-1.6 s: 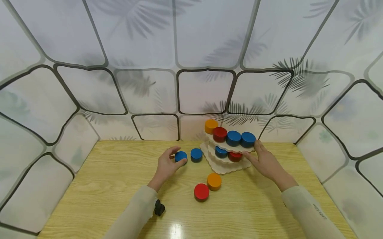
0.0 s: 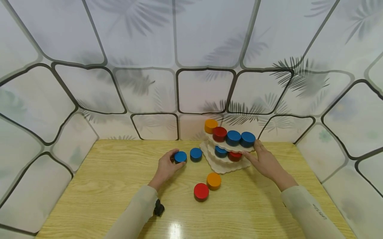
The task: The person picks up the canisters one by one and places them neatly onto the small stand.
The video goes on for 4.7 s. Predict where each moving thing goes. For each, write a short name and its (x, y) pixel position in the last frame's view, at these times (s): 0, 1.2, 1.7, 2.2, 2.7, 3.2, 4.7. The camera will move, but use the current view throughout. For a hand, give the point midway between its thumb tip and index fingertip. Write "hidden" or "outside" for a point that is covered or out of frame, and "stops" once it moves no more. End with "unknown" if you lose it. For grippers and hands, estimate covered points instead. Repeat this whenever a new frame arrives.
blue round canister: (180, 157) (186, 152) (193, 148) (198, 147) (202, 146) (203, 145) (208, 144)
left hand: (182, 156) (188, 150) (195, 147) (200, 145) (203, 145) (205, 144) (209, 143)

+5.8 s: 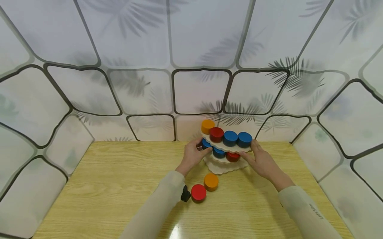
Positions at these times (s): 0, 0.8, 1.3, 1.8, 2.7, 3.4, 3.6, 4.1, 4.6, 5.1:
left hand: (208, 142) (206, 142) (200, 147) (196, 158) (199, 184) (206, 182) (210, 180) (212, 181) (212, 182) (215, 177)

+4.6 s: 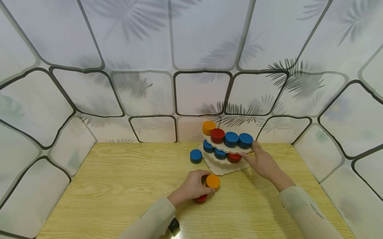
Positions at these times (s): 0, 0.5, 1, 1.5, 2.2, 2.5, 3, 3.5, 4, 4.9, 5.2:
orange round canister: (213, 182) (216, 177) (219, 173) (221, 171) (222, 170) stops
left hand: (213, 183) (217, 177) (220, 172) (222, 171) (219, 169) (219, 169) (219, 168) (215, 169) (209, 177) (201, 193) (201, 193)

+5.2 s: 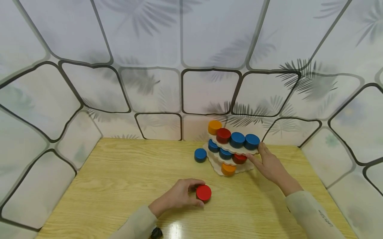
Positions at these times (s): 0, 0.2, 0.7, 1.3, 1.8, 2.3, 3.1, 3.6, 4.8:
red round canister: (203, 194) (204, 193) (204, 192) (207, 179) (210, 170) (212, 167) (215, 164) stops
left hand: (205, 192) (205, 192) (205, 191) (209, 178) (212, 168) (214, 165) (216, 161) stops

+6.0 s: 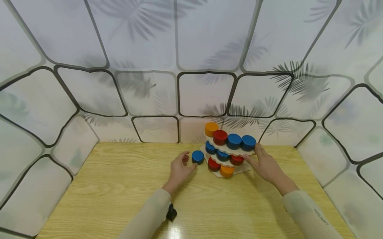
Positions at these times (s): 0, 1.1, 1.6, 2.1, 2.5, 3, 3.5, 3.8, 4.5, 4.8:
blue round canister: (197, 157) (198, 157) (199, 157) (201, 156) (201, 155) (203, 155) (203, 154) stops
left hand: (193, 158) (199, 157) (199, 157) (201, 155) (202, 155) (203, 154) stops

